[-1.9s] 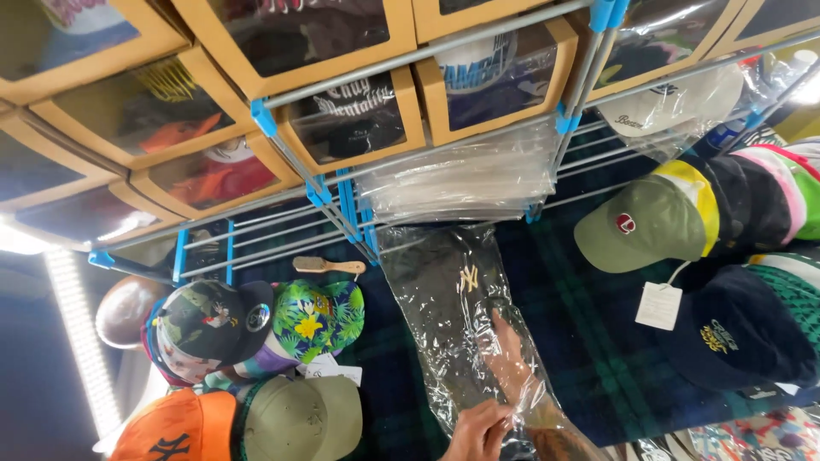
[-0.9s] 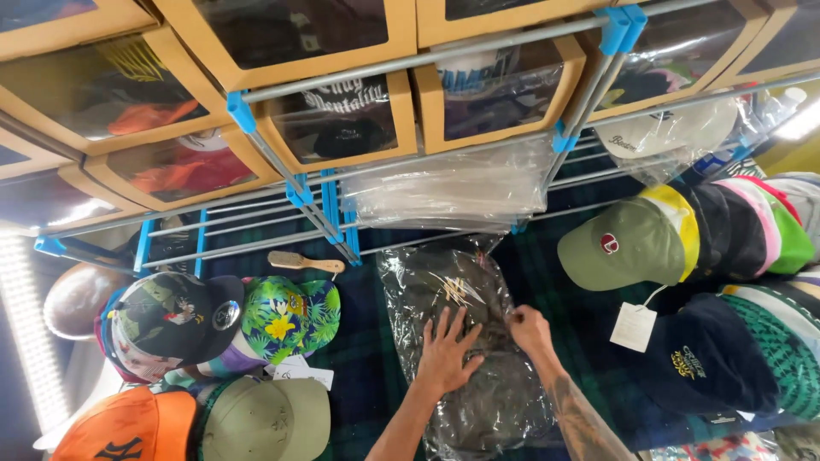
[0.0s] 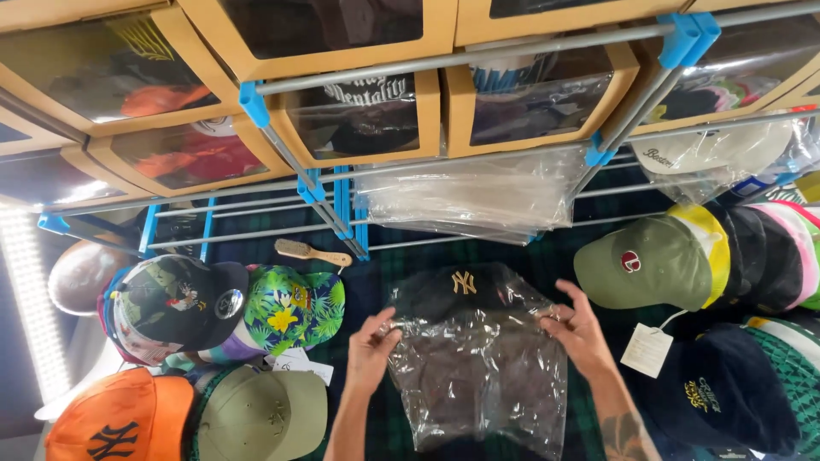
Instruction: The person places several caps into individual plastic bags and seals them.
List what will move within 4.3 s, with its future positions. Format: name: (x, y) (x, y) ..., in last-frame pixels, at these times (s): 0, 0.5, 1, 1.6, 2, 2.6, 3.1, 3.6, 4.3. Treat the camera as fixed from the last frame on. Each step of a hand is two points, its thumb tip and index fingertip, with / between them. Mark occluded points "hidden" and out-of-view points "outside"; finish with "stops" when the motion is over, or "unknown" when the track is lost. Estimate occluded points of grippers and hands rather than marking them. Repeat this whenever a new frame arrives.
dark cap with gold NY logo: (461, 295) (467, 274) (467, 356) (468, 359) (467, 359) (465, 357) (467, 361) (461, 331) (489, 339)
clear plastic bag: (474, 359) (470, 281) (467, 351) (464, 353) (464, 355) (463, 353) (470, 362) (465, 331) (489, 336)
left hand: (400, 333)/(395, 310) (393, 322)/(391, 324) (438, 399)/(431, 369) (461, 384)/(444, 349) (460, 384)/(444, 349) (444, 380)/(429, 348) (446, 422)/(445, 431) (456, 362)/(468, 358) (475, 382)/(481, 368)
right hand: (544, 322)/(558, 283) (564, 309)/(562, 314) (526, 392)/(531, 370) (496, 372)/(513, 340) (495, 372)/(512, 340) (501, 372)/(515, 342) (500, 413)/(493, 427) (493, 373)/(492, 379) (510, 388)/(493, 378)

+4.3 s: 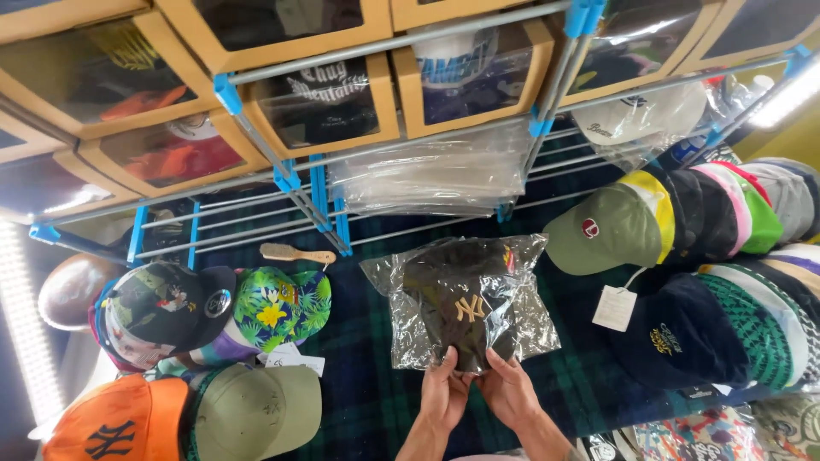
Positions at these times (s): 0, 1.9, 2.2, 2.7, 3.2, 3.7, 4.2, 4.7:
dark cap with gold NY logo: (464, 305) outside hidden hidden hidden hidden hidden hidden
clear plastic bag: (464, 302) outside hidden hidden hidden hidden hidden hidden
clear plastic bag: hidden hidden hidden hidden (423, 159) (435, 193) (428, 295) (430, 300)
right hand: (487, 347)/(471, 341) outside (597, 387)/(601, 376) (478, 305)/(475, 299) (496, 136)/(492, 125) (490, 231)/(490, 241) (475, 319)/(480, 286) (439, 297)/(435, 262)

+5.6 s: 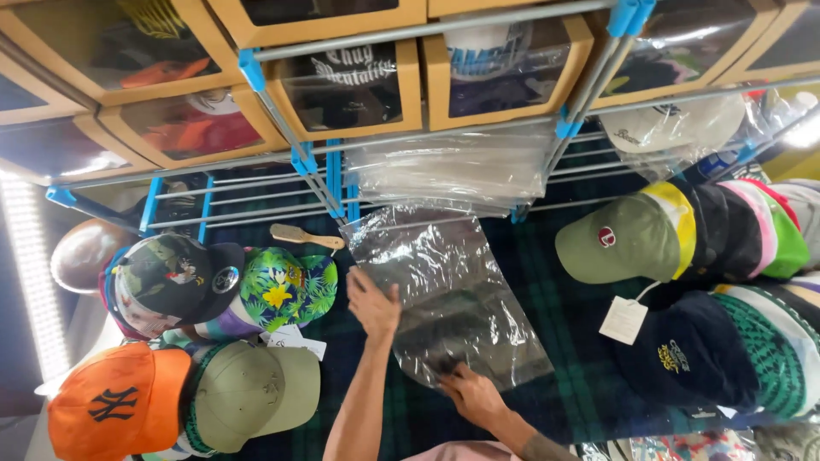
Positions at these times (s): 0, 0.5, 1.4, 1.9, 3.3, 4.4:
clear plastic bag: (446, 297) (447, 299) (453, 306) (424, 293) stops
orange cap with black NY logo: (118, 400) (118, 400) (118, 400) (118, 400) (138, 367) (447, 335)
left hand: (396, 280)/(351, 268) (467, 372)/(463, 343) (450, 355)/(448, 354) (349, 351)/(351, 343) (207, 408)/(193, 405) (416, 332)/(416, 340)
right hand: (441, 386)/(438, 379) (476, 401)/(468, 386) (447, 361)/(445, 335) (445, 400)/(440, 396) (270, 347)/(267, 335) (518, 312)/(482, 340)

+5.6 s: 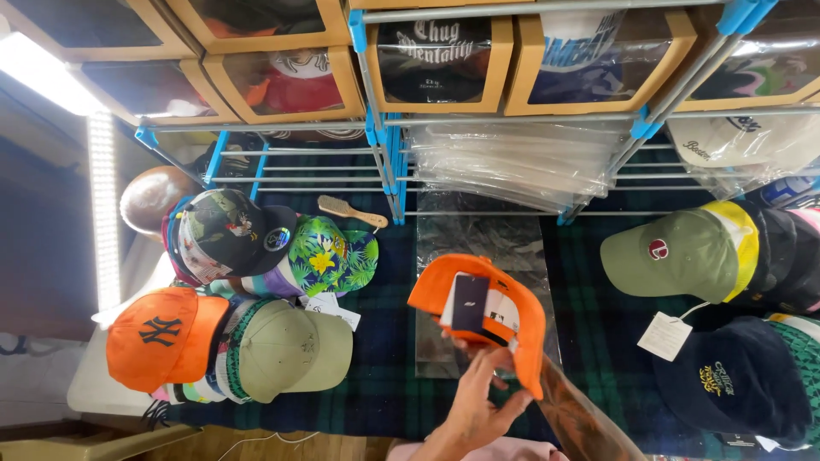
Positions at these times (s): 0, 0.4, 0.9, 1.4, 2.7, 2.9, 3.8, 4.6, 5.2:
clear plastic bag: (482, 250) (482, 250) (474, 286) (478, 280) (490, 295) (498, 299) (489, 326) (458, 328) (479, 328)
orange cap with black NY logo: (484, 310) (508, 291) (524, 398) (513, 392) (472, 257) (477, 255) (477, 266) (457, 277) (471, 273)
left hand: (530, 390)/(521, 360) (465, 321)/(475, 299) (474, 349)/(471, 352) (483, 314)/(481, 313) (530, 390)/(536, 385) (524, 393)/(535, 386) (438, 311)/(440, 309) (440, 323)/(431, 318) (435, 337)/(417, 313)
right hand: (497, 281)/(466, 284) (551, 317)/(544, 311) (559, 380)/(544, 367) (552, 368)/(546, 360) (495, 310)/(483, 296) (481, 298)/(484, 285) (525, 305)/(532, 307) (484, 338)/(496, 340) (518, 318)/(518, 319)

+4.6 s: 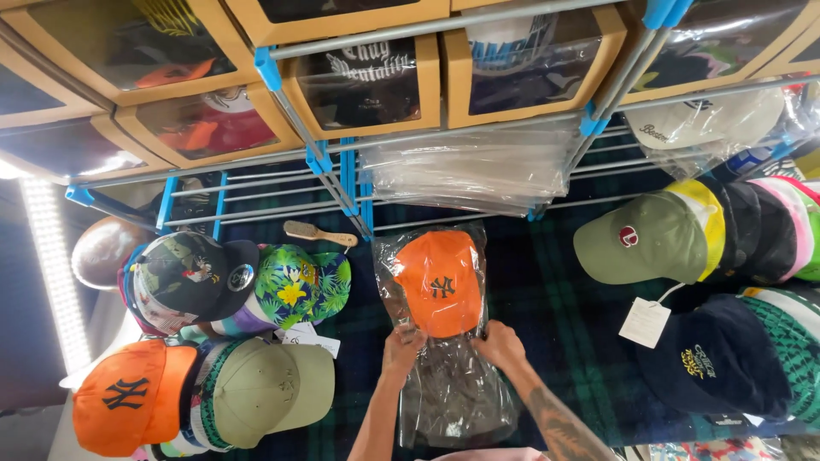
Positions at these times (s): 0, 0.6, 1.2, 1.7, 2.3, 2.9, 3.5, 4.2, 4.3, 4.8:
clear plastic bag: (446, 333) (465, 331) (461, 333) (459, 325) (464, 330) (474, 328) (473, 289) (462, 334) (459, 342) (455, 334)
orange cap with black NY logo: (439, 282) (452, 276) (454, 274) (454, 274) (454, 274) (466, 272) (465, 265) (462, 332) (459, 340) (454, 333)
left hand: (427, 331)/(418, 326) (423, 346)/(403, 322) (416, 362)/(411, 375) (437, 400)/(402, 368) (394, 408)/(391, 406) (408, 323)/(398, 294) (415, 298)/(411, 285) (427, 398)/(414, 392) (431, 394)/(417, 381) (452, 365)/(425, 333)
right hand: (473, 339)/(486, 339) (504, 316)/(505, 316) (499, 314)/(507, 321) (513, 305)/(513, 319) (507, 314)/(511, 317) (528, 298)/(538, 257) (530, 270)/(527, 259) (540, 386)/(532, 377) (534, 370)/(535, 357) (473, 351)/(486, 316)

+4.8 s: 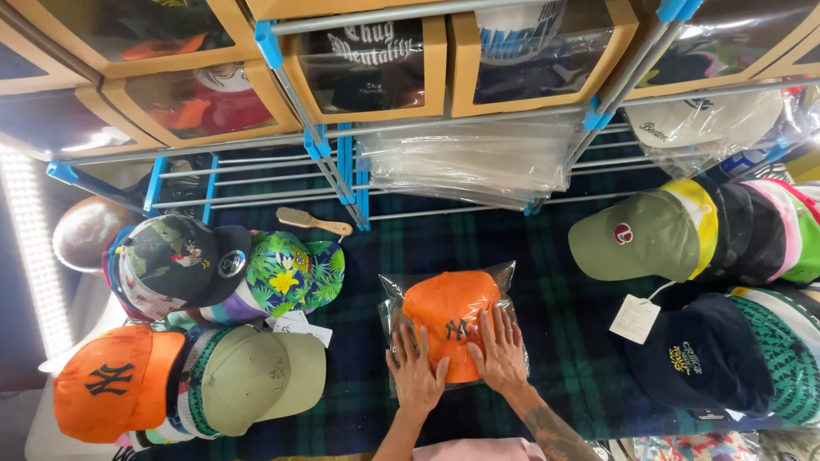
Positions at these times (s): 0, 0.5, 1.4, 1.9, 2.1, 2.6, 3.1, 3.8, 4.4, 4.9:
clear plastic bag: (451, 324) (452, 324) (456, 325) (467, 318) (470, 296) (484, 303) (501, 305) outside outside outside
orange cap with black NY logo: (451, 323) (454, 322) (456, 321) (463, 309) (468, 288) (486, 296) (515, 303) outside outside outside
left hand: (448, 355)/(422, 323) (450, 356)/(422, 324) (417, 343)/(392, 337) (440, 342)/(436, 339) (439, 328)/(443, 318) (433, 318)/(441, 315) (468, 339)/(468, 317) outside outside unknown
right hand: (469, 341)/(483, 307) (469, 343)/(486, 308) (507, 342)/(517, 337) (502, 341)/(499, 340) (507, 331)/(504, 323) (489, 351)/(492, 329) (548, 349)/(543, 332) outside outside outside

